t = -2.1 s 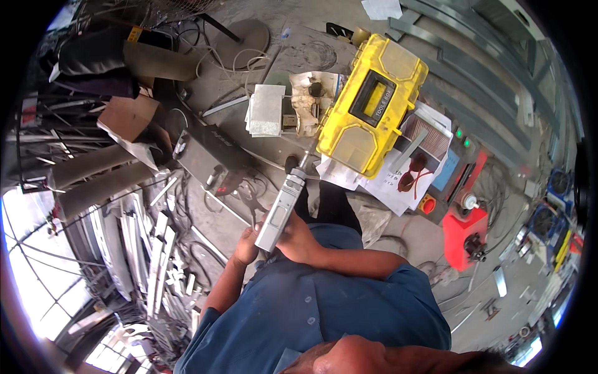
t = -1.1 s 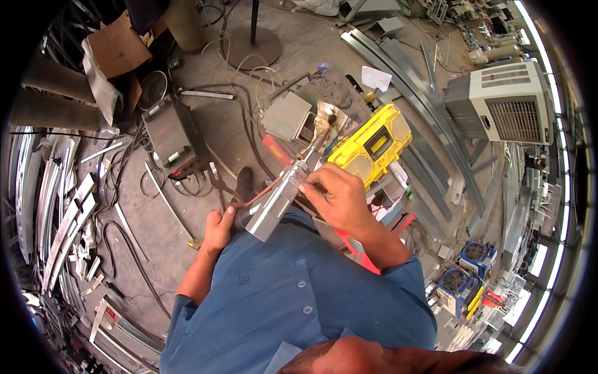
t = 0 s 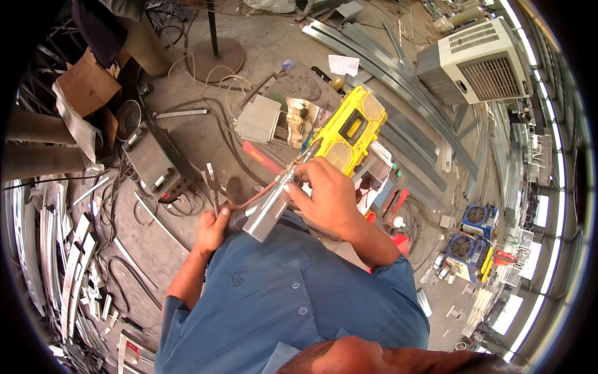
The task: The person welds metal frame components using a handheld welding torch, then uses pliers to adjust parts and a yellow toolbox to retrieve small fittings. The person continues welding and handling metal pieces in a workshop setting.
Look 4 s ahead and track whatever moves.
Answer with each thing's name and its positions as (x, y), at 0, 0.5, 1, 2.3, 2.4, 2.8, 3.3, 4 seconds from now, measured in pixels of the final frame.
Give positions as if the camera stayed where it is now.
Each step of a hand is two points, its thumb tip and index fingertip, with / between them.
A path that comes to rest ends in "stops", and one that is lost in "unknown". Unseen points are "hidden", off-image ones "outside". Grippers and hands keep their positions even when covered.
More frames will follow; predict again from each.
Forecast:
right hand: (295, 183)/(297, 173) (296, 190)/(300, 176) (299, 188)/(302, 172) (294, 183)/(294, 157) (294, 185)/(295, 157) (296, 183)/(301, 156) (293, 185)/(295, 176) (297, 187)/(299, 162)

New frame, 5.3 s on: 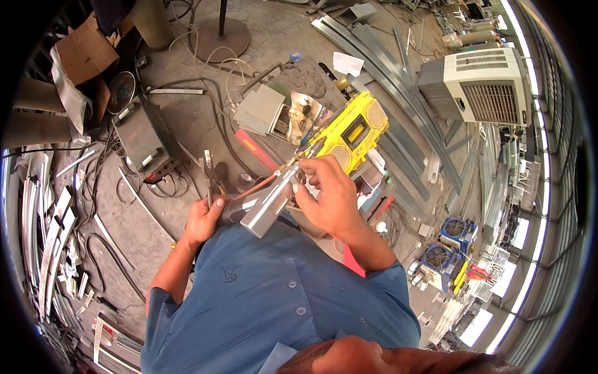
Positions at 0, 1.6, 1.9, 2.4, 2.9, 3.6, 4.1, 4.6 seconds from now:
silver handheld welding torch: (269, 203) (274, 185) (268, 174) (267, 167) (265, 164) (256, 153) (303, 112) (311, 99)
metal pliers: (209, 175) (215, 166) (214, 155) (215, 153) (214, 151) (209, 155) (270, 116) (292, 91)
small square metal lens holder: (297, 172) (411, 124) (522, 66) hidden hidden (415, 192) (360, 230) (343, 242)
left hand: (222, 199)/(230, 200) (222, 189)/(228, 193) (223, 180)/(226, 184) (224, 176)/(227, 181) (222, 173)/(226, 178) (225, 178)/(228, 167) (277, 143)/(273, 119) (295, 125)/(287, 104)
right hand: (299, 183)/(303, 171) (427, 124)/(423, 106) (542, 70)/(535, 51) unknown

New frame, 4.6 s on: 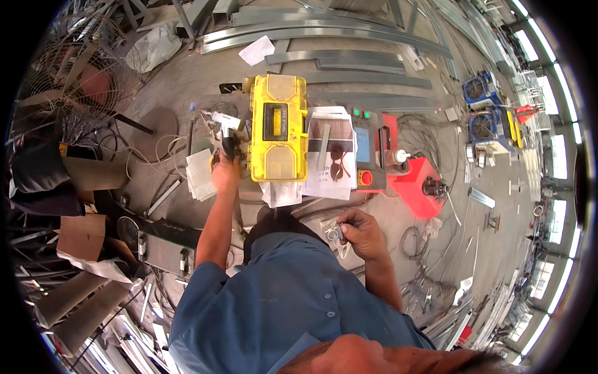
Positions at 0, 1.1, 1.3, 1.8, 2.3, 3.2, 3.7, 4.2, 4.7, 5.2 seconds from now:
silver handheld welding torch: (227, 128) (211, 129) stops
metal pliers: (211, 137) (197, 165) (205, 169) (323, 160) (314, 160) stops
small square metal lens holder: (335, 234) (342, 219) (356, 212) (374, 202) (380, 208) (368, 199) (363, 191) (341, 192) (336, 199) (333, 215)
yellow-lidded toolbox: (278, 128) (278, 128) (278, 128) (278, 128) (278, 125) (265, 126) stops
left hand: (238, 156)/(219, 148) (215, 163)/(208, 162) (227, 184)/(224, 177) (330, 180)/(320, 174) (307, 144)/(308, 130) (234, 125)/(236, 119) (214, 134)/(205, 121) (215, 148)/(200, 132) (215, 158)/(199, 141) (276, 142)/(266, 121)
right hand: (340, 226)/(338, 221) (346, 211)/(343, 207) (362, 205)/(359, 201) (381, 198)/(378, 194) (386, 203)/(384, 199) (374, 193)/(371, 190) (367, 184)/(363, 182) (345, 183)/(339, 182) (340, 191)/(336, 190) (340, 207)/(335, 205)

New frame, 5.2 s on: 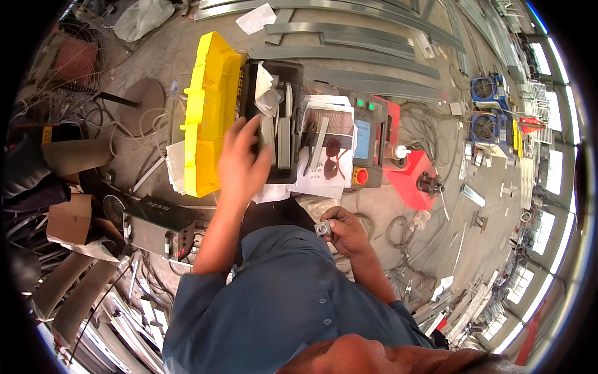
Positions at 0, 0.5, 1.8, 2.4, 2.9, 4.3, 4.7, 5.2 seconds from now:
small square metal lens holder: (322, 228) (334, 240) (339, 239) (422, 264) (440, 286) (497, 216) (507, 197) (518, 170)
yellow-lidded toolbox: (248, 120) (248, 120) (278, 119) (284, 109) stops
whitish plastic bag: (266, 92) (323, 95) hidden hidden hidden hidden hidden hidden
left hand: (262, 147)/(252, 120) (310, 140)/(310, 120) (280, 180)/(275, 157) (415, 256)/(419, 247) (440, 288)/(447, 286) (499, 217)/(500, 214) (508, 199)/(510, 196) (518, 170)/(518, 168)
right hand: (331, 221)/(326, 217) (340, 232)/(337, 229) (347, 237)/(344, 230) (427, 263)/(426, 259) (439, 286)/(438, 282) (496, 215)/(495, 214) (506, 197)/(505, 196) (518, 171)/(517, 169)

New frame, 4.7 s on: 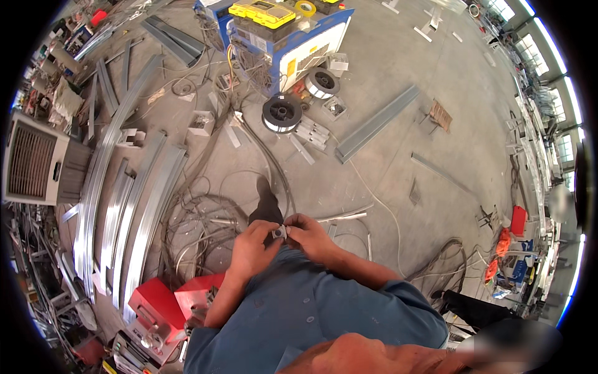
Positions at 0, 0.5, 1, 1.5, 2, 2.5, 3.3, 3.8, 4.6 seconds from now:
small square metal lens holder: (278, 233) (267, 82) (272, 30) (299, 7) (302, 5) (303, 5) (300, 10) (304, 9) (306, 7)
yellow-lidded toolbox: (327, 3) (327, 3) (327, 3) (311, 3) outside stops
crumpled clear plastic bag: hidden hidden hidden hidden outside outside (308, 1) (311, 3) outside
left hand: (278, 240)/(275, 226) (266, 86)/(263, 78) (275, 33)/(268, 27) (303, 9)/(295, 5) (306, 7)/(299, 3) (307, 7)/(299, 4) (305, 11)/(297, 11) (308, 10)/(300, 9) (310, 8)/(304, 7)
right hand: (286, 227)/(283, 225) (275, 79)/(271, 80) (314, 5)/(314, 8) outside outside outside (309, 2)/(311, 5) (310, 2)/(312, 5) outside

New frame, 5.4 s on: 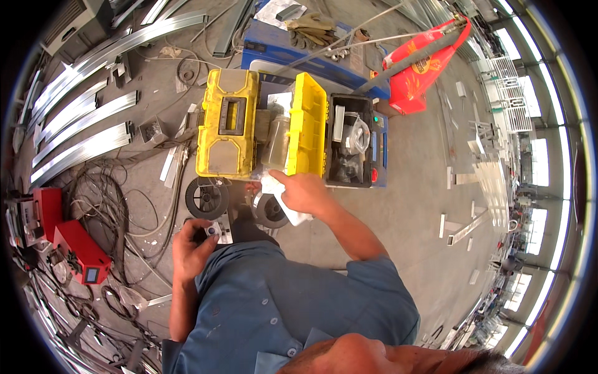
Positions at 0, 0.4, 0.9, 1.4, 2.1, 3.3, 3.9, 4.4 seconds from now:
small square metal lens holder: (213, 230) (218, 229) (231, 225) (200, 225) (86, 305) (57, 335) hidden hidden
yellow-lidded toolbox: (330, 136) (334, 133) (365, 138) (365, 138) hidden hidden hidden hidden
small white plastic packet: (290, 206) (310, 210) (393, 199) (277, 223) (98, 313) (56, 332) hidden hidden
left hand: (214, 238)/(208, 226) (218, 238)/(214, 225) (231, 231)/(226, 219) (202, 237)/(194, 221) (88, 311)/(82, 305) unknown
right hand: (294, 188)/(282, 171) (308, 183)/(301, 173) (402, 186)/(399, 175) (268, 204)/(261, 198) (91, 306)/(83, 297) (58, 336)/(58, 335) unknown

